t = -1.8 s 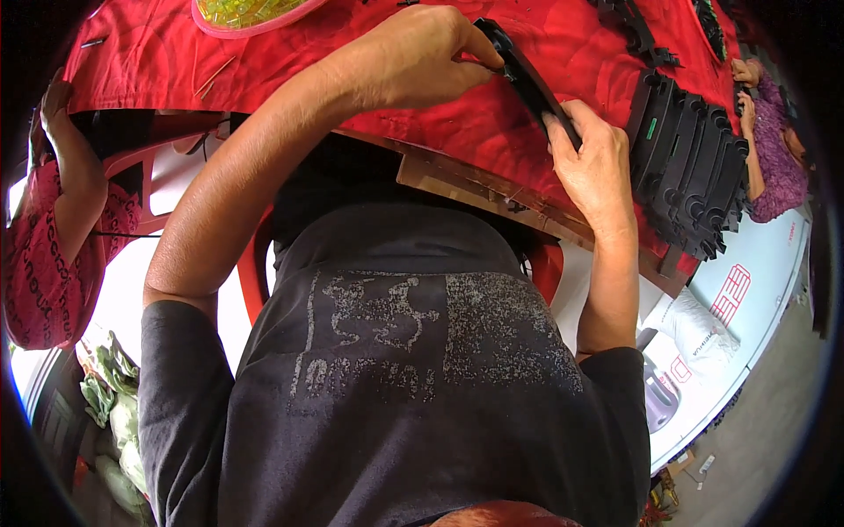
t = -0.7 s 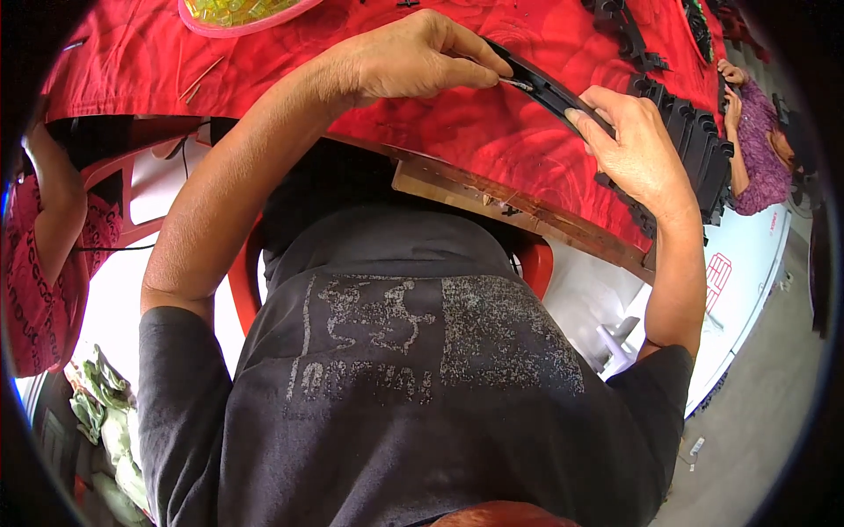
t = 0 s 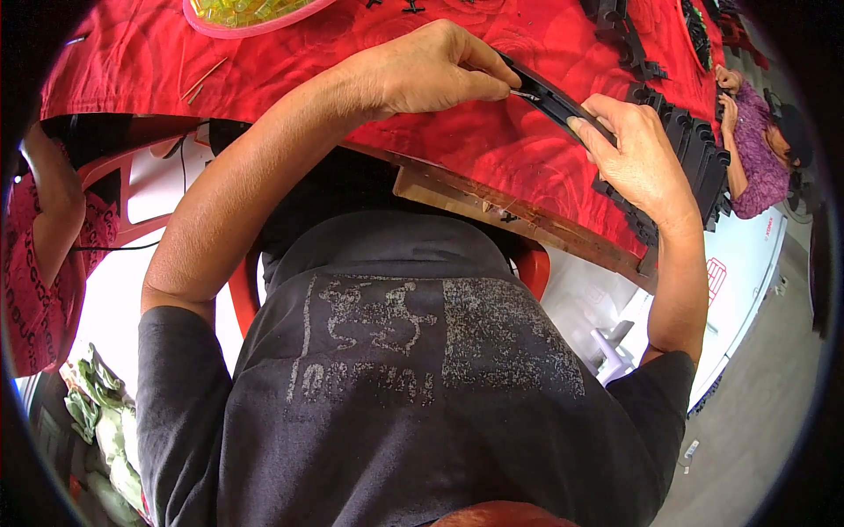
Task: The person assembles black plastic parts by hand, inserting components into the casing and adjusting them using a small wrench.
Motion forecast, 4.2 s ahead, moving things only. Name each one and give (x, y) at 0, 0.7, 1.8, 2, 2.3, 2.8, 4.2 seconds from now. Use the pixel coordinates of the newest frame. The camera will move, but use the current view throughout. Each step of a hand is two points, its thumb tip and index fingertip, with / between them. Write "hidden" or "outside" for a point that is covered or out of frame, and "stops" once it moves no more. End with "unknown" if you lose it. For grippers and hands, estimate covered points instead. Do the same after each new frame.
long black plastic casing: (555, 103) (554, 103) (545, 103) (544, 105) (541, 107) (538, 99) (527, 100)
small silver wrench: (513, 92) (513, 94) (511, 97) (514, 101) (505, 98) (491, 93) (453, 75)
left hand: (505, 98)/(510, 86) (502, 95)/(509, 84) (501, 106)/(503, 93) (501, 105)/(502, 92) (506, 104)/(506, 86) (480, 101)/(482, 86) (455, 93)/(462, 68)
right hand: (579, 120)/(591, 126) (577, 120)/(591, 124) (572, 126)/(582, 130) (570, 130)/(581, 136) (565, 132)/(576, 136) (564, 130)/(575, 141) (541, 139)/(543, 152)

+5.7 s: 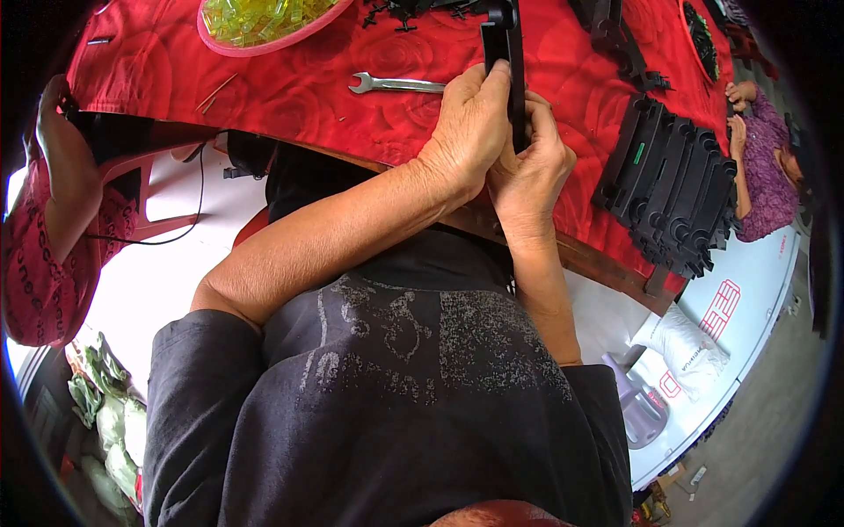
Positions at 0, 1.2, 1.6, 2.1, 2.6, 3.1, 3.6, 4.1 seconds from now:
long black plastic casing: (512, 72) (534, 77) (539, 73) (541, 72) (537, 73) (527, 73) (524, 75) (522, 78)
left hand: (502, 65)/(523, 90) (525, 63)/(539, 90) (534, 92)/(529, 112) (535, 86)/(535, 112) (520, 76)/(526, 107) (512, 73)/(528, 99) (507, 73)/(524, 97) (508, 82)/(525, 101)
right hand: (494, 115)/(514, 103) (506, 112)/(523, 107) (517, 108)/(526, 116) (508, 121)/(531, 121) (499, 114)/(524, 117) (506, 118)/(520, 116) (501, 113)/(521, 115) (500, 120)/(518, 117)

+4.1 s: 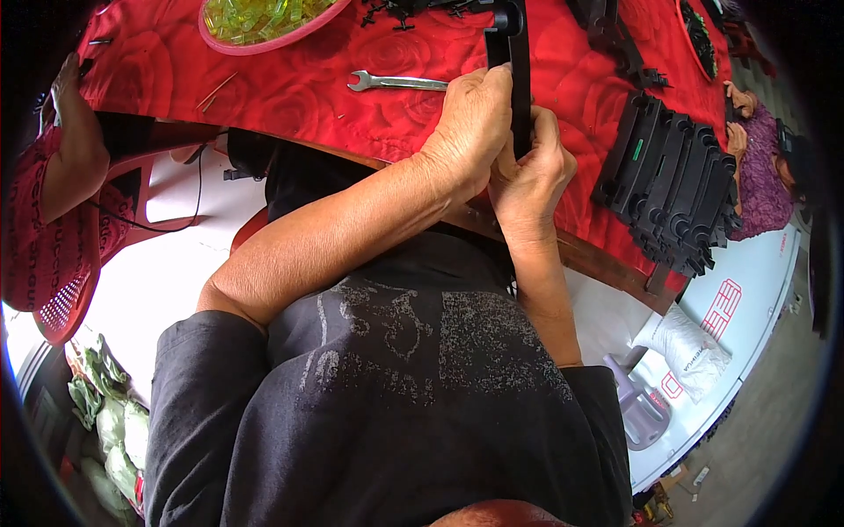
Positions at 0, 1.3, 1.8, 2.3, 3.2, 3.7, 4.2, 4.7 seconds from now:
long black plastic casing: (518, 75) (547, 102) (549, 124) (548, 135) (558, 135) stops
small silver wrench: (407, 82) (407, 82) (409, 88) (465, 106) (517, 109) (512, 98) (516, 107) (517, 109)
left hand: (504, 79)/(522, 98) (433, 96)/(435, 82) (393, 84)/(391, 71) (448, 104)/(462, 91) (512, 107)/(517, 102) (507, 95)/(507, 94) (510, 112)/(521, 97) (502, 111)/(511, 102)
right hand: (497, 117)/(515, 114) (540, 133)/(543, 149) (555, 152)/(560, 167) (556, 160)/(564, 177) (575, 155)/(582, 163) (577, 151)/(588, 166) stops

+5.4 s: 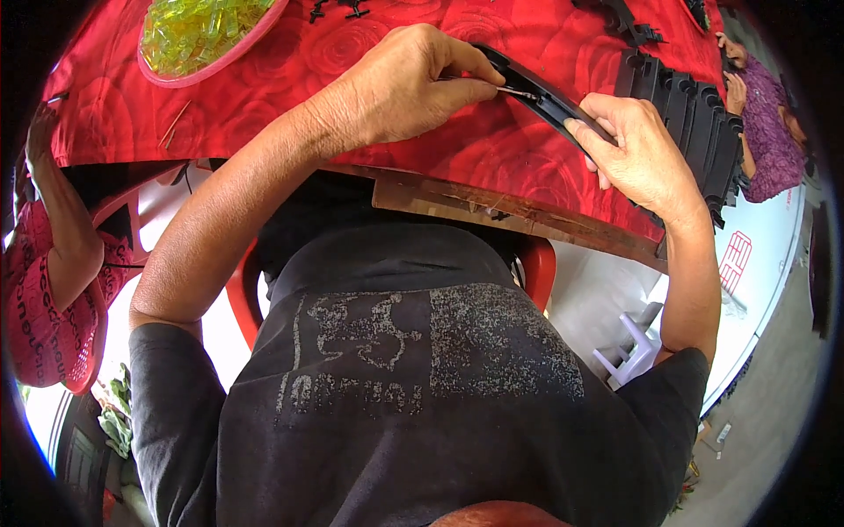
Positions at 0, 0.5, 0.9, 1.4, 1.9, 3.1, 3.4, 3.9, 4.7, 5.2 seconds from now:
long black plastic casing: (551, 104) (551, 105) (549, 108) (542, 112) (526, 103) (489, 163) (499, 176) (513, 191) (514, 189) (565, 91)
small silver wrench: (500, 88) (509, 89) (509, 92) (446, 88) (387, 90) (411, 76) stops
left hand: (488, 93)/(492, 82) (491, 90)/(498, 81) (491, 90)/(499, 81) (498, 91)/(492, 90) (402, 95)/(402, 74) (462, 155)/(464, 140) (475, 171)/(479, 156) (491, 199)/(487, 171) (486, 194)/(488, 167) (526, 121)/(513, 117)
right hand: (572, 124)/(585, 140) (573, 125)/(588, 141) (571, 129)/(578, 133) (563, 135)/(572, 147) (533, 134)/(534, 149) (484, 174)/(496, 181) (508, 193)/(508, 177) (529, 205)/(516, 188) (530, 202)/(514, 182) (586, 138)/(581, 95)

